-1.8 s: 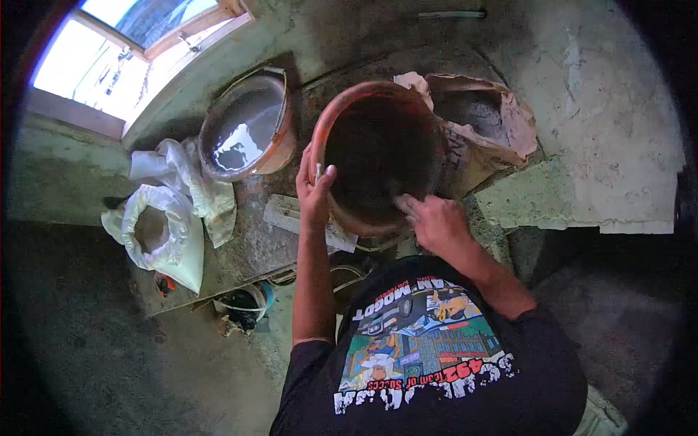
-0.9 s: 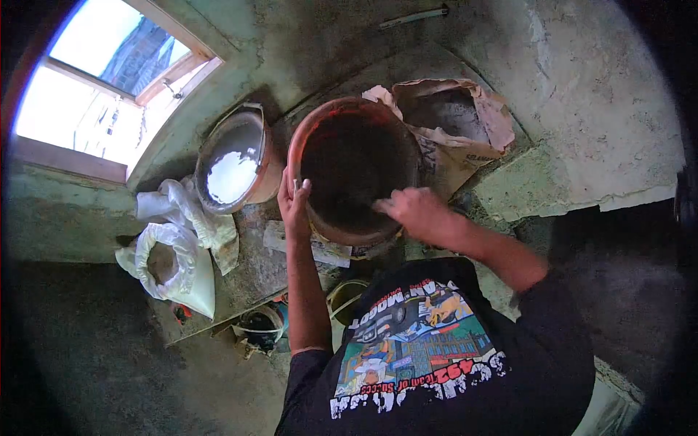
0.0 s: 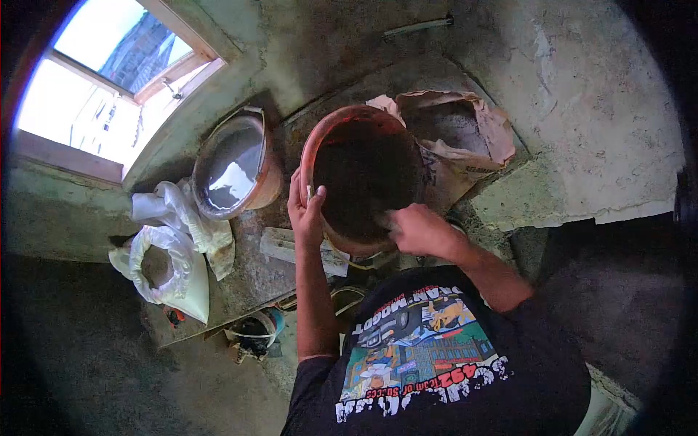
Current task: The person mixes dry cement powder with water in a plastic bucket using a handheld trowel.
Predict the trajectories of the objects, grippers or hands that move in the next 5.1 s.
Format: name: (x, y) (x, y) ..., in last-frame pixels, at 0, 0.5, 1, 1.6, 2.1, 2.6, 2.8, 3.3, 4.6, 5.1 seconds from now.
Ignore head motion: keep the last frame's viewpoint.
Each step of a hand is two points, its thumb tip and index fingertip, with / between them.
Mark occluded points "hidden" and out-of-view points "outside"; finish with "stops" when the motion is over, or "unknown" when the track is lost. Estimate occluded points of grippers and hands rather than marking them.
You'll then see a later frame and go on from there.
pointed trowel with wooden handle: (383, 219) (391, 215) (391, 183) (388, 227) (393, 169) (390, 214) (384, 226) (390, 163) (380, 170) (376, 147)
left hand: (324, 189)/(310, 165) (321, 194)/(306, 172) (327, 197)/(312, 171) (324, 192)/(309, 173) (328, 194)/(314, 177) (326, 191)/(310, 172) (324, 193)/(309, 175) (324, 194)/(309, 176) (326, 198)/(307, 178) (329, 192)/(307, 173)
right hand: (399, 233)/(394, 222) (407, 230)/(393, 213) (410, 203)/(399, 185) (410, 248)/(401, 224) (409, 184)/(400, 165) (406, 229)/(394, 211) (407, 242)/(395, 221) (408, 177)/(398, 160) (434, 142)/(429, 164) (419, 118)/(413, 139)

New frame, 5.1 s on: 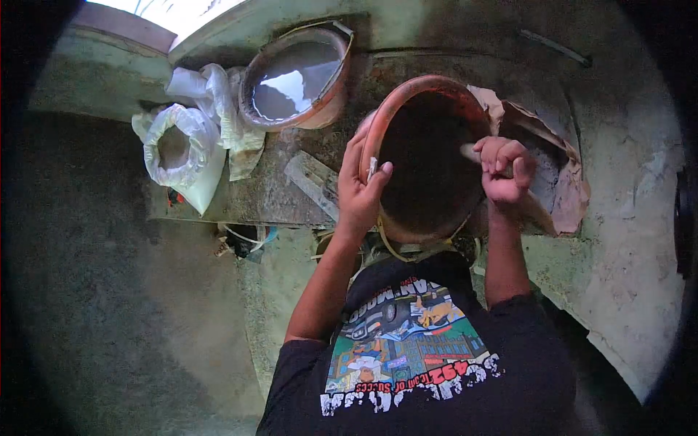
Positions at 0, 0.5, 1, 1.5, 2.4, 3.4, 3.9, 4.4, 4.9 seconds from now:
orange plastic mixing bucket with yellow handle: (425, 159) (421, 153) (402, 161) (364, 156) (360, 154) (412, 177) (424, 184) (423, 177) (415, 177)
pointed trowel with wooden handle: (464, 149) (439, 192) (421, 194) (405, 186) (393, 183) (422, 207) (445, 189) (423, 230) (433, 200)
left hand: (388, 167)/(375, 131) (379, 151)/(367, 124) (358, 152)/(349, 131) (287, 428)/(303, 428) (279, 328)/(285, 314) (376, 193)/(360, 146) (390, 203)/(373, 157) (387, 185)/(369, 140) (370, 194)/(352, 150)
right hand: (524, 153)/(503, 166) (494, 210)/(473, 214) (489, 186)/(473, 201) (457, 186)/(453, 204) (427, 187)/(426, 210) (469, 204)/(462, 218) (454, 214)/(456, 213) (439, 245)/(439, 252) (469, 199)/(463, 211)

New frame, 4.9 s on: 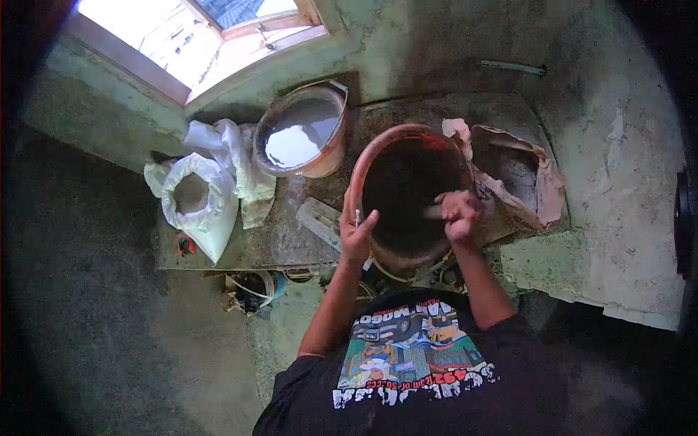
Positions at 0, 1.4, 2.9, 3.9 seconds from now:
orange plastic mixing bucket with yellow handle: (411, 196) (418, 194) (416, 179) (420, 181)
pointed trowel with wooden handle: (429, 213) (446, 177) (436, 205) (444, 176)
left hand: (377, 214)/(358, 182) (392, 208)/(371, 178) (385, 197)/(365, 173) (396, 203)/(371, 174)
right hand: (457, 205)/(455, 217) (471, 169)/(466, 184) (458, 221)/(457, 230) (462, 189)/(466, 198)

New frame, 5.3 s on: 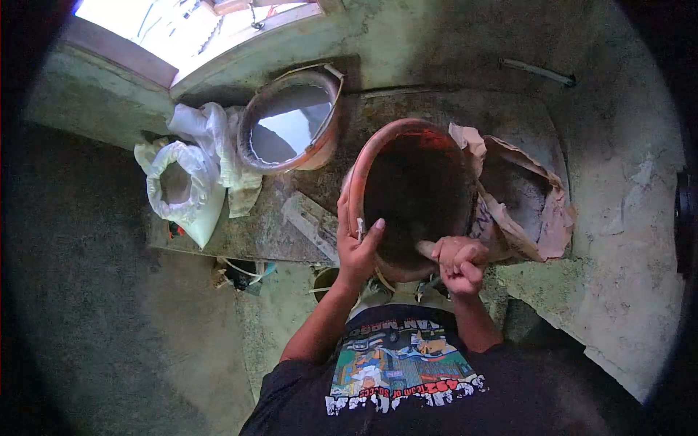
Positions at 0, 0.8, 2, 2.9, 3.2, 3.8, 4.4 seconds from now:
pointed trowel with wooden handle: (421, 246) (433, 188) (448, 193) (447, 207) (445, 206) (421, 265) (448, 228)
left hand: (384, 221)/(358, 182) (381, 227)/(356, 188) (383, 233)/(355, 197) stops
right hand: (463, 265)/(460, 271) (452, 203)/(457, 211) (497, 224)/(470, 219) (499, 222)/(469, 223) (487, 237)/(466, 230) (483, 308)/(454, 296) (498, 285)/(470, 259)

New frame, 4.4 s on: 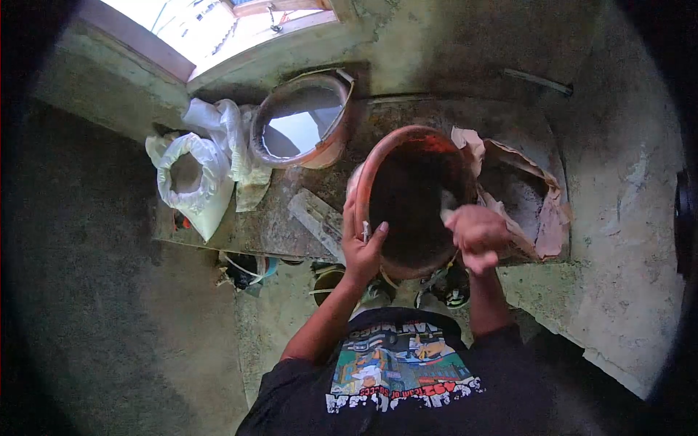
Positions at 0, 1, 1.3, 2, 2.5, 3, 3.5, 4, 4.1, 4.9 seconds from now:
pointed trowel with wooden handle: (447, 214) (467, 224) (440, 268) (498, 224) (547, 208) (542, 205) (542, 212) (535, 200) (535, 199) (549, 210)
left hand: (386, 225)/(362, 192) (385, 219)/(363, 187) (385, 210)/(365, 176) (380, 214)/(362, 186) (372, 212)/(352, 186) stops
right hand: (495, 266)/(468, 246) (541, 238)/(510, 236) (486, 324)/(465, 300) (588, 264)/(567, 261) (563, 255)/(546, 237) (596, 224)/(574, 215) (604, 256)/(591, 245) (598, 212)/(577, 204) (595, 210)/(575, 203) (606, 264)/(597, 250)

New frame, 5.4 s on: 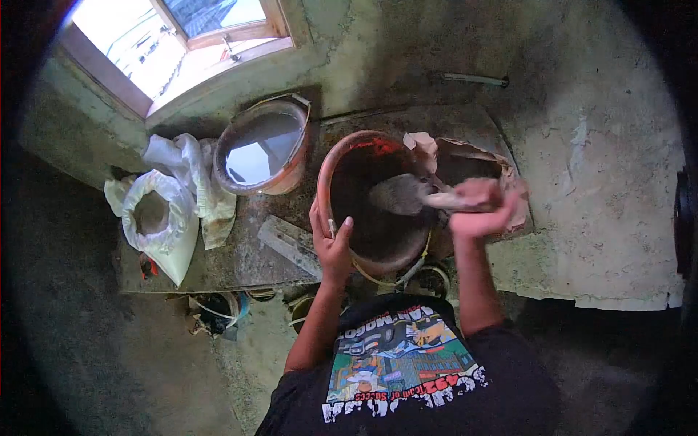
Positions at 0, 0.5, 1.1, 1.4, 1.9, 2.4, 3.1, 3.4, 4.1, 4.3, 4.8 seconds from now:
pointed trowel with wooden handle: (422, 197) (396, 219) (406, 192) (406, 187) (396, 234) (401, 188) (397, 227) (402, 189) (400, 243) (405, 225) (404, 202)
left hand: (348, 220)/(324, 196) (350, 222)/(326, 195) (358, 210)/(335, 183) (355, 199)/(336, 176) (348, 207)/(325, 184) (352, 211)/(329, 188) (349, 217)/(325, 192) (347, 218)/(323, 196) (359, 219)/(335, 194) (359, 223)/(332, 198) (357, 221)/(329, 198)
right hand: (519, 194)/(485, 202) (435, 267)/(413, 254) (460, 193)/(427, 198) (440, 197)/(418, 202) (459, 245)/(427, 251) (450, 205)/(422, 207) (462, 218)/(431, 228) (466, 195)/(430, 201) (466, 258)/(432, 263) (458, 221)/(431, 231) (450, 214)/(427, 220)

